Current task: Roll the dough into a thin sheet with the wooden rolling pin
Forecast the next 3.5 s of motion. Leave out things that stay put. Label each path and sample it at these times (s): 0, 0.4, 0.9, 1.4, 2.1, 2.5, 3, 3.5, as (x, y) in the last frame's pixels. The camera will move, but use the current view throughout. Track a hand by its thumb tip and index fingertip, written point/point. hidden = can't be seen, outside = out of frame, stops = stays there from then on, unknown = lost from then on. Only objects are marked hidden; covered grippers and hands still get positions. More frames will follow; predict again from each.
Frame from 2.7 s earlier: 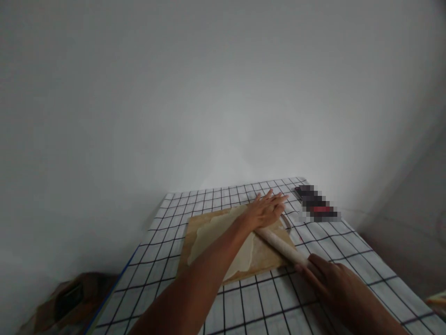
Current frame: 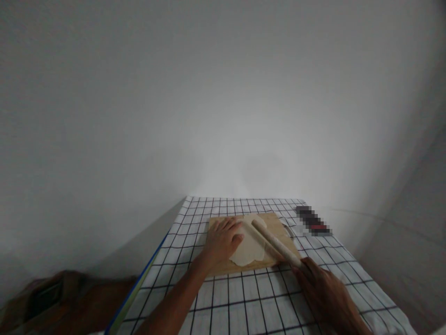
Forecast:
wooden rolling pin: (275, 243) (275, 245) (277, 246) (265, 263) (287, 234) (288, 232) (289, 235) (292, 233)
pale sheet of dough: (247, 242) (247, 242) (247, 242) (247, 242) (247, 242) (251, 229) (250, 232) (249, 233)
left hand: (242, 236)/(243, 224) (241, 236)/(243, 225) (239, 234)/(243, 224) (264, 235)/(268, 224) (228, 225)/(230, 222) (262, 259)/(259, 240) (260, 256)/(261, 250) (250, 254)/(263, 255)
right hand: (299, 271)/(299, 274) (300, 272)/(298, 273) (300, 271)/(300, 273) (286, 282)/(287, 284) (307, 261)/(303, 271) (312, 262)/(307, 271) (313, 264)/(307, 273) (316, 261)/(309, 269)

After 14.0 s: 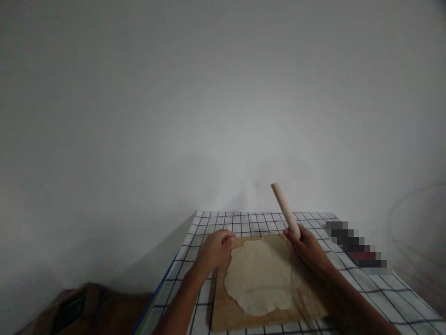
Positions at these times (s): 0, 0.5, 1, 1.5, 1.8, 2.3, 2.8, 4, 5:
wooden rolling pin: (289, 216) (276, 244) (265, 258) (269, 262) (273, 266) (271, 261) (273, 254) (273, 265) (272, 248)
left hand: (233, 238)/(237, 237) (232, 250)/(233, 238) (238, 219)/(244, 215) (262, 231)/(264, 222) (258, 235)/(260, 227) (259, 235)/(260, 229) (263, 220)/(265, 220) (252, 240)/(250, 231) (237, 226)/(240, 227)
right hand: (287, 230)/(290, 235) (288, 253)/(287, 250) (281, 263)/(278, 262) (280, 268)/(279, 262) (281, 275)/(280, 262) (280, 266)/(284, 260) (284, 253)/(295, 261) (287, 256)/(295, 269) (286, 253)/(287, 253)

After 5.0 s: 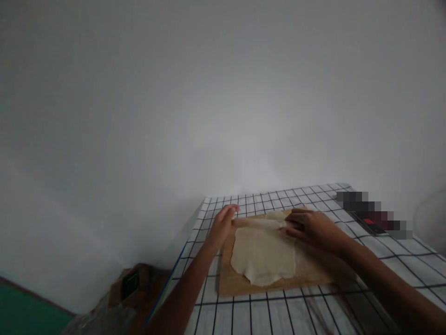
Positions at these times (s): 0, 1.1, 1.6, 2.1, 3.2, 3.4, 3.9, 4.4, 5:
wooden rolling pin: (272, 224) (286, 213) (283, 218) (285, 229) (292, 240) (291, 230) (289, 217) (288, 224) (290, 222)
left hand: (236, 207)/(241, 207) (233, 225)/(248, 223) (233, 222)/(247, 214) (272, 206)/(277, 200) (269, 224)/(273, 210) (271, 209)/(273, 202) (270, 189)/(271, 190) (273, 211)/(273, 206) (274, 206)/(270, 199)
right hand: (286, 228)/(288, 228) (299, 217)/(309, 225) (298, 221)/(311, 228) (292, 227)/(299, 231) (297, 214)/(301, 223) (298, 211)/(303, 220) (304, 207)/(306, 210) (297, 208)/(303, 217) (299, 211)/(305, 219)

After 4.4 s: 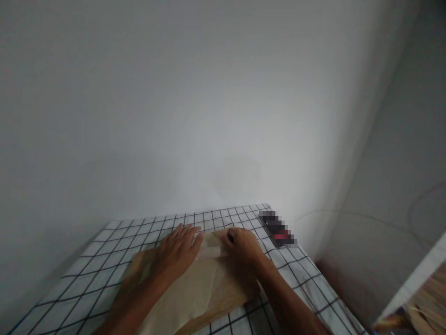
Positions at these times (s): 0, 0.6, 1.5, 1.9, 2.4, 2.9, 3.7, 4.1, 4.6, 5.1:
wooden rolling pin: (213, 252) (215, 250) (215, 252) (212, 293) (216, 254) (216, 261) (213, 257) (212, 258) (214, 252) (213, 254)
left hand: (199, 239)/(202, 233) (202, 233)/(200, 224) (198, 236)/(199, 231) (181, 309)/(192, 273) (198, 241)/(200, 229) (196, 251)/(201, 234) (198, 241)/(202, 229) (199, 241)/(206, 230) (203, 234)/(207, 225) (199, 240)/(205, 228)
right hand: (223, 234)/(229, 242) (225, 236)/(229, 245) (226, 236)/(230, 246) (222, 253)/(234, 263) (230, 235)/(228, 242) (229, 248)/(223, 250) (230, 242)/(226, 243) (229, 248)/(225, 249) (230, 236)/(227, 239) (227, 241)/(227, 237)

